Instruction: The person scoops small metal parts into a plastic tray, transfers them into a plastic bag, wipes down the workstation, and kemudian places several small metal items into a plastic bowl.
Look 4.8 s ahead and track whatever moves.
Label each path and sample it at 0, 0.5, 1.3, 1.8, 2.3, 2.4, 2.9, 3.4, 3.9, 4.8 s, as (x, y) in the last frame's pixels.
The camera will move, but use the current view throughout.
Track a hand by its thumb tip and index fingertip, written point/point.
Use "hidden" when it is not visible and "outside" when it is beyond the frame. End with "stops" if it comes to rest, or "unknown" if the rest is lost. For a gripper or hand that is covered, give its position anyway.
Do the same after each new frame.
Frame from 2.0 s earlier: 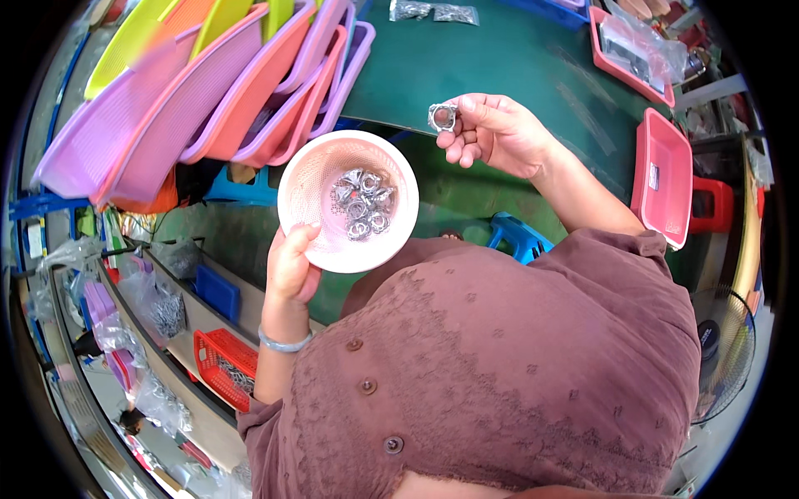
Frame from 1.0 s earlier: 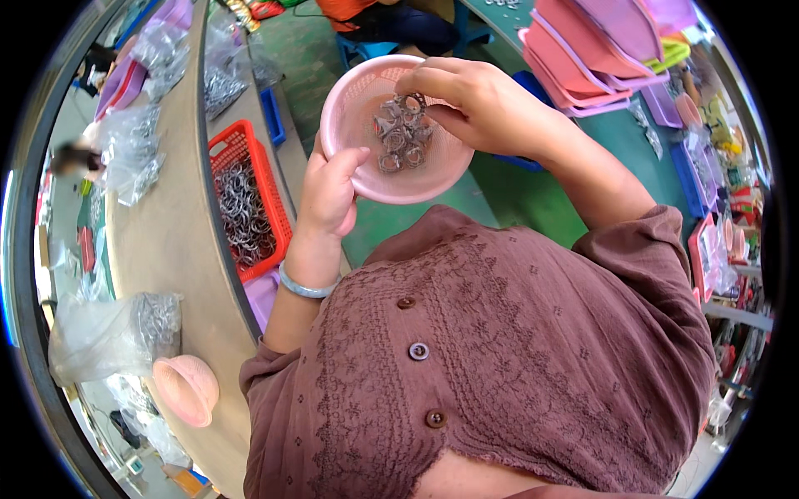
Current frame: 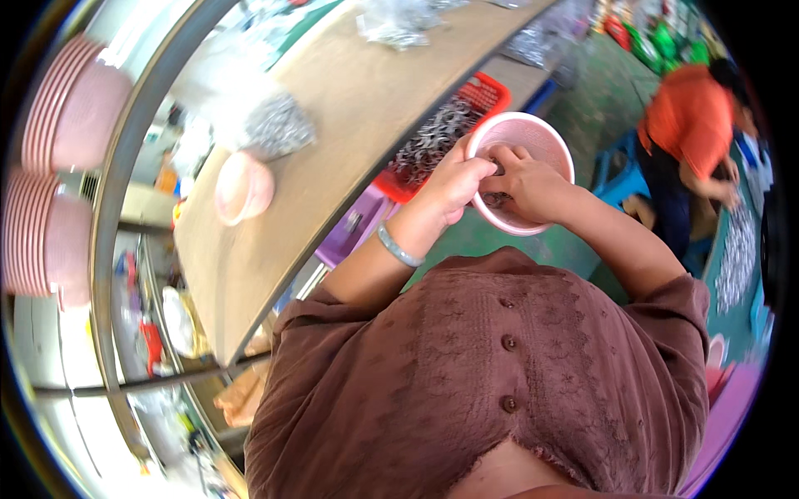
pink perforated plastic bowl: (519, 172) (389, 114) (340, 125) (339, 125) (344, 125) (344, 127) (349, 122) (348, 122) (343, 121) (339, 114)
bunch of small metal parts: (496, 195) (380, 136) (341, 147) (347, 142) (352, 151) (350, 152) (349, 149) (341, 146) (341, 128) (336, 120)
left hand: (494, 169)/(497, 135) (360, 118)/(356, 98) (317, 132)/(316, 118) (312, 132)/(318, 126) (315, 130)/(318, 125) (314, 130)/(317, 126) (317, 123)/(320, 120) (317, 124)/(321, 118) (317, 123)/(317, 116) (312, 120)/(314, 114)
right hand: (508, 204)/(482, 189) (402, 137)/(376, 132) (362, 139)/(345, 138) (352, 138)/(333, 139) (368, 151)/(351, 155) (367, 152)/(348, 156) (364, 154)/(340, 154) (360, 159)/(338, 160) (353, 134)/(333, 132) (345, 128)/(327, 123)

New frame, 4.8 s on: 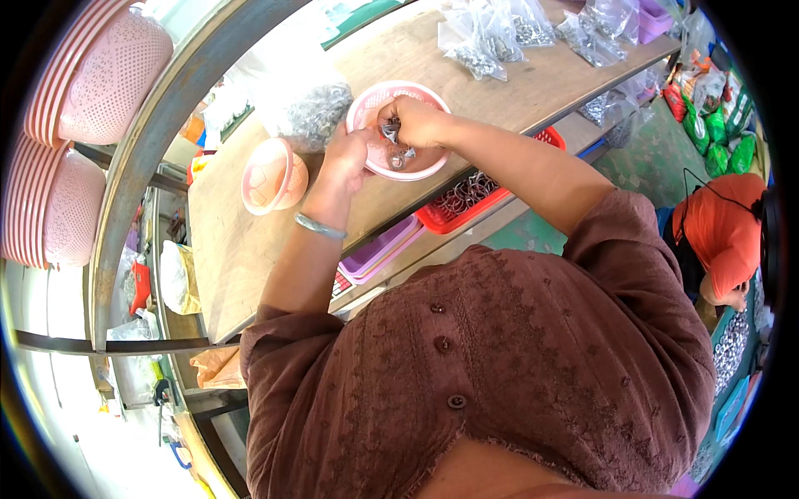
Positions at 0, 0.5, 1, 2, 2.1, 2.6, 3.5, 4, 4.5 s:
pink perforated plastic bowl: (399, 130) (377, 107) (377, 89) (55, 367) (36, 339) (53, 259) hidden hidden hidden
bunch of small metal parts: (395, 135) (407, 104) (416, 124) (420, 135) (417, 133) (422, 157) (403, 128) (426, 81) (546, 199)
left hand: (370, 129)/(372, 120) (360, 110)/(347, 77) (362, 111)/(363, 70) (76, 401)/(73, 385) (57, 374)/(56, 361) (37, 262)/(38, 262) (292, 257)/(294, 248) (360, 185)/(367, 184) (532, 87)/(543, 88)
right hand: (402, 147)/(384, 135) (410, 118)/(398, 103) (420, 123)/(410, 117) (423, 137)/(408, 132) (420, 139)/(407, 131) (404, 165)/(391, 128) (403, 143)/(402, 125) (408, 87)/(410, 89) (557, 175)/(546, 170)

